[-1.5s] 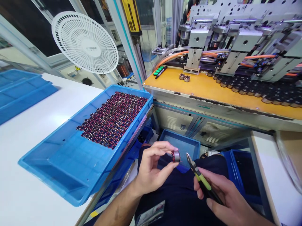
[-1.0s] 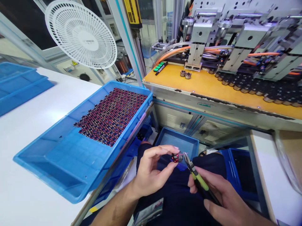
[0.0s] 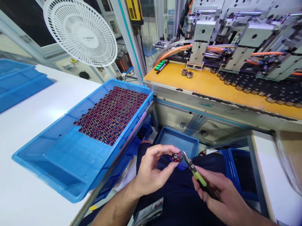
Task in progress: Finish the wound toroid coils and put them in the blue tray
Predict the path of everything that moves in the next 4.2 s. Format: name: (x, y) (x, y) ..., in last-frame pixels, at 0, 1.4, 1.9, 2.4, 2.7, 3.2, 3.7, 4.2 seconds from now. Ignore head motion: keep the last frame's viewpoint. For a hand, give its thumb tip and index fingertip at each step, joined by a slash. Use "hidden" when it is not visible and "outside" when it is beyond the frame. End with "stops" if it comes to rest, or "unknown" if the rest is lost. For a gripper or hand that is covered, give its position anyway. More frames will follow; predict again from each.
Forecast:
wound toroid coil: (177, 157) (68, 133) hidden hidden hidden hidden hidden hidden
wound toroid coil: (184, 72) (184, 72) (184, 72) (184, 72) (184, 72) (177, 74) (166, 131) (177, 164)
green and black cutting pliers: (197, 176) hidden (205, 78) (205, 78) (204, 80) (199, 81) (207, 83) (204, 82)
left hand: (175, 164)/(170, 150) (70, 128)/(70, 131) (72, 123)/(69, 124) (72, 113)/(68, 115) (149, 78)/(147, 71) (178, 75)/(177, 65) (174, 137)/(165, 114) (180, 172)/(172, 144)

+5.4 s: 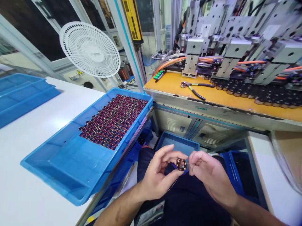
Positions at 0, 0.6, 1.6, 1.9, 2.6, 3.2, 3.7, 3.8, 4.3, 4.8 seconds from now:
wound toroid coil: (182, 164) (183, 169) (191, 184) (184, 175) (183, 179) (182, 181) (184, 182) (183, 181) (187, 175) (186, 171)
left hand: (181, 174)/(174, 147) (185, 184)/(188, 163) (189, 193)/(194, 178) (183, 188)/(188, 168) (183, 192)/(188, 171) (183, 199)/(187, 176) (181, 197)/(189, 177) (183, 195)/(190, 177) (187, 195)/(189, 164) (184, 192)/(181, 178)
right hand: (190, 167)/(191, 169) (187, 165)/(193, 173) (184, 175)/(186, 173) (189, 160)/(196, 168) (189, 175)/(194, 184) (198, 187)/(197, 186) (196, 184)/(191, 185) (195, 183)/(190, 184) (198, 175)/(194, 177) (198, 172)/(194, 176)

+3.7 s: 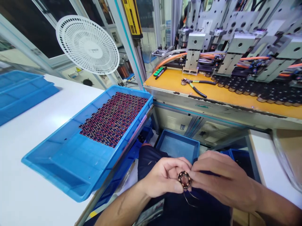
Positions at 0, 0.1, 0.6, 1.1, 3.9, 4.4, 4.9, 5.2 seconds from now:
wound toroid coil: (184, 180) (184, 179) (188, 173) (187, 169) (189, 171) (184, 167) (184, 164) (192, 160)
left hand: (183, 195)/(190, 175) (184, 193)/(191, 175) (188, 192)/(190, 162) (185, 190)/(182, 176) (184, 185)/(187, 166) (186, 180)/(180, 164) (186, 176)/(182, 165) (171, 144)/(176, 143)
right hand: (197, 182)/(192, 183) (196, 181)/(191, 182) (199, 173)/(196, 175) (199, 170)/(195, 174) unknown

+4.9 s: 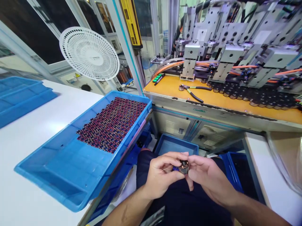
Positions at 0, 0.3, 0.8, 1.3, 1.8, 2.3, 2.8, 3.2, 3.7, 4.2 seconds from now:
wound toroid coil: (184, 166) (191, 162) (187, 162) (186, 164) (185, 168) (175, 159) (156, 155) (162, 152) (168, 159) (166, 157)
green and black cutting pliers: (193, 91) (193, 91) (193, 91) (193, 91) (193, 91) (193, 91) (198, 96) (205, 156) (194, 183) hidden
left hand: (186, 179)/(182, 167) (171, 147)/(175, 147) (192, 170)/(190, 156) (188, 174)/(190, 161) (186, 173)/(191, 167) (173, 166)/(179, 163) (156, 160)/(158, 155) (163, 159)/(166, 155) (169, 162)/(173, 158) (168, 161)/(171, 158)
right hand: (187, 173)/(182, 173) (190, 165)/(191, 160) (193, 168)/(192, 166) (193, 168)/(191, 171) (205, 171)/(194, 166) (192, 106)/(195, 100) (195, 104)/(202, 98) (205, 164)/(201, 148) (194, 195)/(183, 178) unknown

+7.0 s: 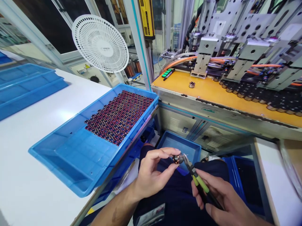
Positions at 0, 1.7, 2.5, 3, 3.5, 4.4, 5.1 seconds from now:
wound toroid coil: (178, 159) (76, 131) hidden hidden hidden hidden hidden
wound toroid coil: (192, 85) (192, 85) (192, 85) (192, 85) (186, 93) (187, 152) (191, 164)
green and black cutting pliers: (199, 180) hidden hidden (208, 89) (203, 89) (214, 90) (214, 90)
left hand: (175, 167)/(168, 158) (80, 127)/(78, 128) (78, 116)/(72, 117) (190, 91)/(188, 77) (195, 98)/(184, 81) (192, 160)/(192, 130) (190, 172)/(188, 144)

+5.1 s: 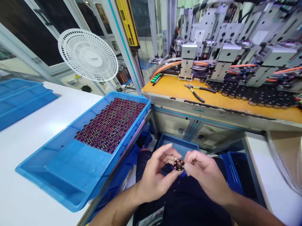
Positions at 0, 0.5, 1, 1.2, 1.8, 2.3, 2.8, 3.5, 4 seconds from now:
wound toroid coil: (179, 164) (180, 168) (181, 168) (180, 171) (188, 183) (183, 177) (181, 179) (179, 185) (181, 183)
left hand: (179, 173)/(172, 145) (180, 178)/(177, 151) (183, 183)/(185, 163) (182, 182)/(184, 164) (187, 194)/(192, 178) (182, 189)/(186, 171) (183, 195)/(186, 171) (181, 208)/(186, 180) (181, 203)/(186, 178)
right hand: (183, 165)/(187, 172) (189, 167)/(191, 177) (186, 165)/(192, 178) (191, 171)/(197, 182) (185, 176)/(184, 170) (187, 173)/(192, 177) (189, 176)/(191, 185) (194, 182)/(189, 178) (191, 184)/(187, 184)

